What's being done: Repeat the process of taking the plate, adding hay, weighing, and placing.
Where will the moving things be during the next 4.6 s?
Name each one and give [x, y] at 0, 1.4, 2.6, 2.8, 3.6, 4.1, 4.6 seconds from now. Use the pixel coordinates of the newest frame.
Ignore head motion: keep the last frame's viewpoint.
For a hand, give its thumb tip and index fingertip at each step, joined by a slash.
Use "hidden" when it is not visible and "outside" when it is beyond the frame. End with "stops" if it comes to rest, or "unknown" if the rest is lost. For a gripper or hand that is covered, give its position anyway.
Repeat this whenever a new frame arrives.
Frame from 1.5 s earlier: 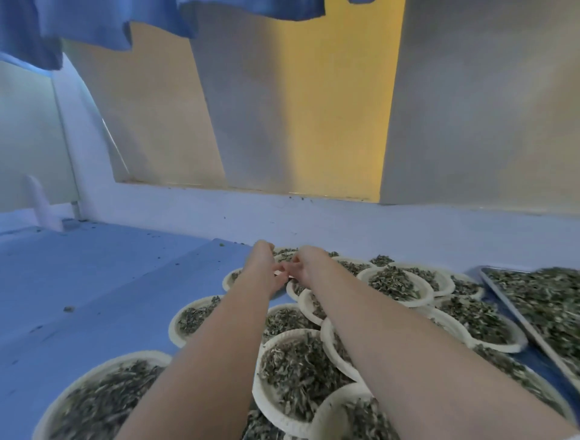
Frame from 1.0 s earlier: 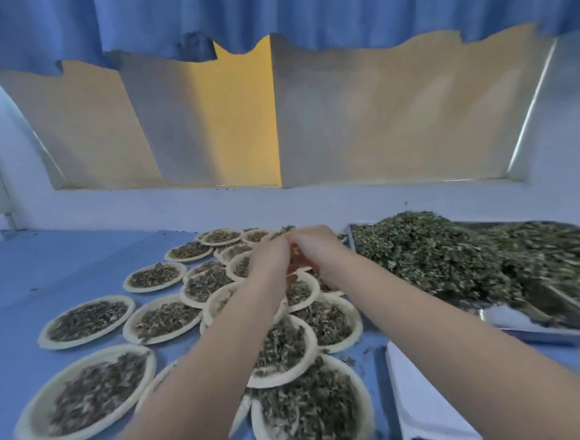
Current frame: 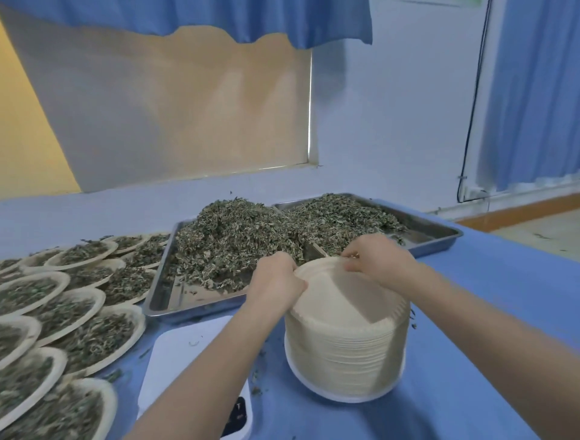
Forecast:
beige paper plate: [346, 292] [179, 290] [203, 346] stops
left hand: [300, 282]/[299, 279] [114, 284]/[124, 275] [134, 328]/[113, 315] [136, 327]/[112, 313] [159, 296]/[143, 276] [141, 309]/[120, 292] [158, 306]/[143, 284]
right hand: [351, 262]/[350, 263] [226, 260]/[221, 256] [235, 308]/[246, 279] [234, 310]/[245, 280] [233, 393]/[258, 319] [236, 397]/[255, 317] [213, 335]/[242, 290]

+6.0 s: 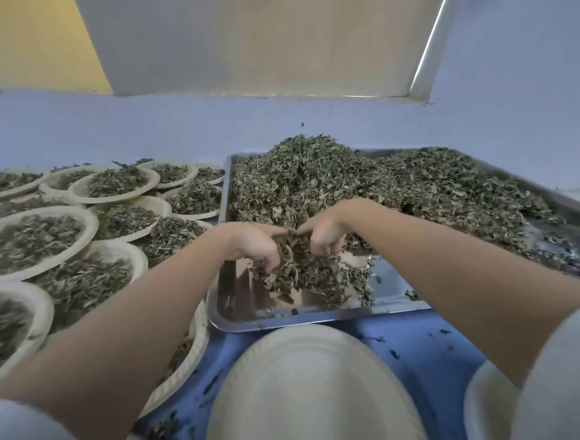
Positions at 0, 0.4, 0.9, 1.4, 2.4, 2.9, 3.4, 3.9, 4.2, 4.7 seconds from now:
handful of dried hay: [304, 265] [292, 281] [300, 259] outside outside stops
small tuft of dried hay: hidden hidden hidden hidden hidden [319, 437] [321, 419] [354, 390] [354, 388] outside
left hand: [270, 270]/[289, 229] [268, 311]/[282, 278] [279, 277]/[286, 259] outside/[308, 330] [213, 424]/[153, 339] [202, 417]/[162, 341] [211, 418]/[175, 342] [209, 415]/[187, 352] [222, 417]/[200, 351] [221, 413]/[199, 349]
right hand: [323, 254]/[294, 238] [323, 308]/[301, 276] [309, 271]/[292, 249] outside/[307, 344] [445, 411]/[411, 336] outside/[285, 361] [306, 391]/[297, 378] [360, 356]/[362, 349] [364, 361]/[360, 356] [337, 437]/[335, 417]

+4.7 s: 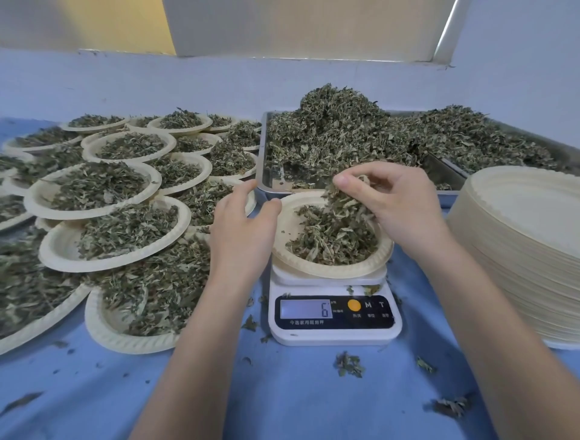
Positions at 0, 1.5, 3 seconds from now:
handful of dried hay: [332, 236] [332, 236] [328, 223]
small tuft of dried hay: [349, 198] [350, 169] hidden
left hand: [273, 194]/[261, 170] [272, 196]/[262, 176] [273, 198]/[254, 183]
right hand: [335, 170]/[335, 174] [340, 123]/[336, 139] [368, 159]/[355, 169]

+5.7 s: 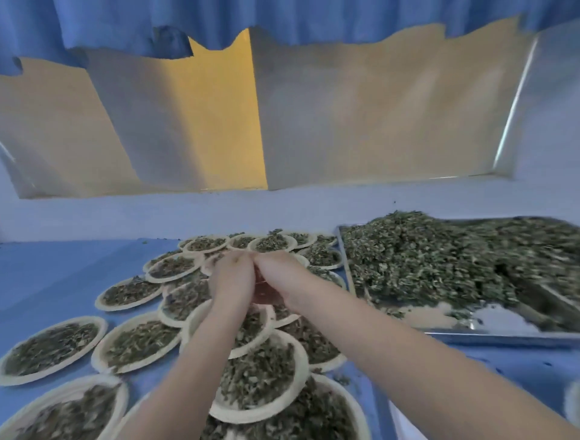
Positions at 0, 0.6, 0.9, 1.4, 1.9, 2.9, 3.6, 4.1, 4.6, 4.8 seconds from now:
beige paper plate: outside outside outside outside [486, 306] [445, 387] stops
left hand: [243, 260]/[257, 255] outside outside outside [426, 295]/[418, 272] [411, 357]/[359, 322] [425, 277]/[410, 250] [430, 289]/[404, 263] [440, 338]/[406, 299] [439, 346]/[406, 305]
right hand: [248, 267]/[243, 269] outside outside outside [554, 288]/[532, 292] [547, 352]/[528, 329] [419, 261]/[430, 246] [443, 285]/[445, 266] [519, 387]/[517, 349] [529, 398]/[529, 358]

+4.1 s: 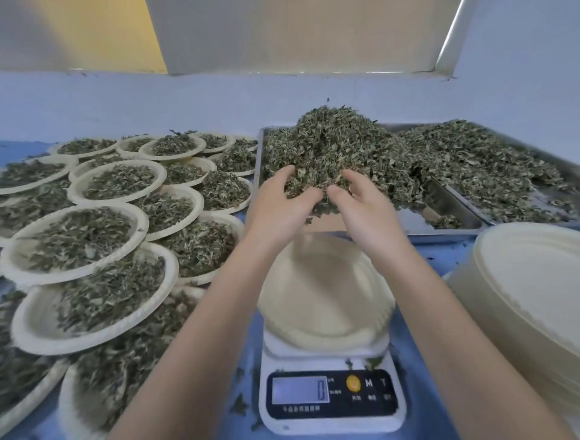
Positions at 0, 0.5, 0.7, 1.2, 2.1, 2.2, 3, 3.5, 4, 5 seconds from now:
handful of dried hay: hidden hidden hidden hidden [313, 197] [305, 201] [309, 229] [306, 180] [326, 283] [319, 287]
left hand: [316, 185]/[296, 157] [305, 239]/[277, 196] [303, 247]/[276, 203] [308, 173]/[292, 135] [293, 194]/[305, 167] [294, 187]/[304, 160] [277, 244]/[297, 203] [287, 199]/[304, 176] [314, 293]/[329, 203] [278, 214]/[243, 175]
right hand: [332, 181]/[342, 160] [381, 282]/[391, 244] [387, 291]/[400, 253] [331, 177]/[351, 163] [334, 178]/[328, 163] [322, 188]/[306, 182] [296, 219]/[306, 217] [304, 189]/[293, 184] [335, 267]/[325, 235] [389, 220]/[377, 198]

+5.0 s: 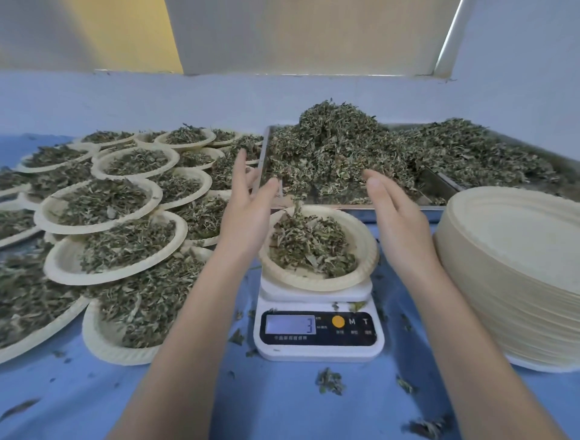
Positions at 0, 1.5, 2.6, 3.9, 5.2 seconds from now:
beige paper plate: [318, 247] [317, 237] [314, 250] [187, 192] outside
handful of dried hay: [311, 242] [310, 232] [309, 245] [187, 188] outside
left hand: [275, 173]/[246, 141] [266, 187]/[261, 186] [253, 191]/[234, 177] [115, 155]/[121, 141] outside
right hand: [372, 178]/[364, 164] [374, 180]/[361, 181] [381, 187]/[369, 186] [231, 145]/[230, 137] [8, 171]/[30, 181]

